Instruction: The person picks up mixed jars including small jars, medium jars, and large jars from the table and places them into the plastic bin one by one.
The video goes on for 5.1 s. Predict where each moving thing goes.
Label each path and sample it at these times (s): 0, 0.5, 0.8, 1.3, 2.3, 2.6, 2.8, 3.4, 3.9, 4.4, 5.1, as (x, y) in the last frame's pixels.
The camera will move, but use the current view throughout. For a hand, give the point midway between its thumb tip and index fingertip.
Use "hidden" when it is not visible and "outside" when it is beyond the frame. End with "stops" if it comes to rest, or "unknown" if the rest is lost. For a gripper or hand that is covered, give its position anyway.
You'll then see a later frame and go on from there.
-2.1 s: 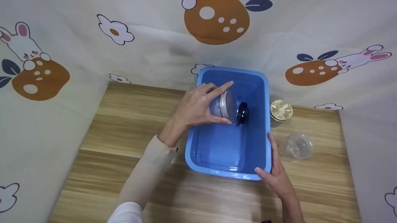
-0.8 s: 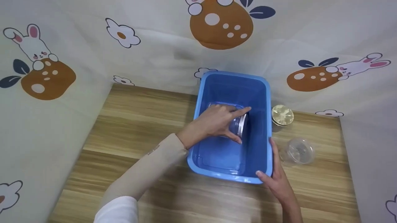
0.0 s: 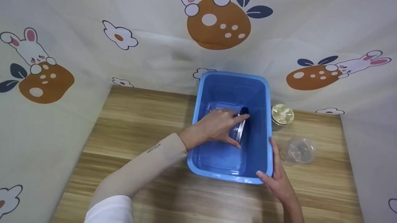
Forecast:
clear jar with silver lid: (229, 129) (228, 131) (227, 133) (223, 134) (223, 132) (222, 135) (222, 137) (221, 139) (219, 141) (214, 156) (214, 156)
left hand: (243, 133) (245, 136) (245, 136) (242, 139) (240, 140) (239, 142) (238, 143) (241, 144) (246, 142) (243, 139) (240, 135)

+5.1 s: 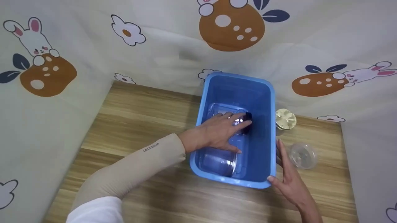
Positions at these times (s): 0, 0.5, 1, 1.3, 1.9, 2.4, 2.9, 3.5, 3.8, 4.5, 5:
left hand: (244, 139) (240, 132) (237, 127) (232, 126) (222, 125) (214, 125) (210, 129) stops
right hand: (270, 160) (273, 154) (272, 152) (282, 150) (291, 151) (295, 153) (298, 155) stops

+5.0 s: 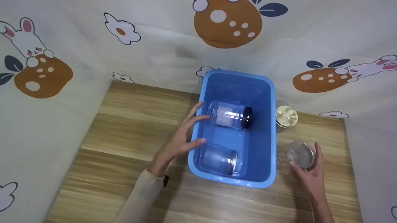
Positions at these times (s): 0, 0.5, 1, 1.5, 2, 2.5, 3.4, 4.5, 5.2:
clear jar with teal label: (298, 155) (299, 155) (297, 156) (295, 152) (296, 147) (301, 142) (293, 134) (257, 131) (236, 135)
right hand: (301, 155) (299, 156) (298, 158) (294, 153) (294, 147) (299, 142) (294, 135) (250, 132) (225, 139)

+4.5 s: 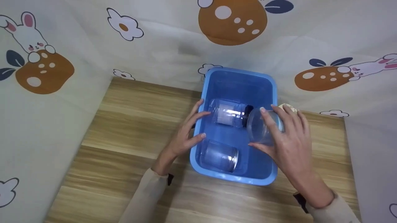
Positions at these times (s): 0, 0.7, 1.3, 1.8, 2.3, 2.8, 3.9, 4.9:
clear jar with teal label: (265, 127) (243, 133) (234, 133) (230, 132) (227, 133) (227, 134) (227, 134) (227, 130)
right hand: (253, 129) (227, 136) (218, 134) (214, 132) (212, 134) stops

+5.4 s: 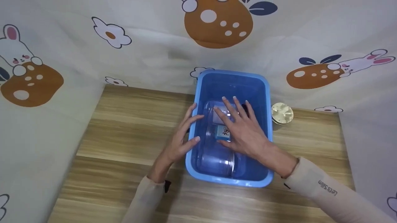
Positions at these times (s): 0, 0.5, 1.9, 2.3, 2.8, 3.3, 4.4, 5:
right hand: (214, 127) (218, 126) (248, 123) (260, 118) (269, 116) (277, 112) (283, 112) (281, 113)

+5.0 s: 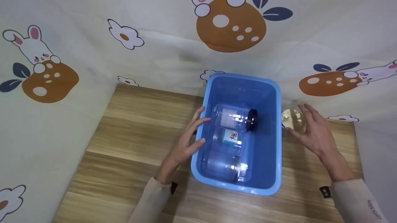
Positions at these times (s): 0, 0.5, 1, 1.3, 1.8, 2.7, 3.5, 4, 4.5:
jar with gold lid: (292, 121) (292, 121) (291, 121) (291, 121) (291, 121) (293, 121) (297, 124) stops

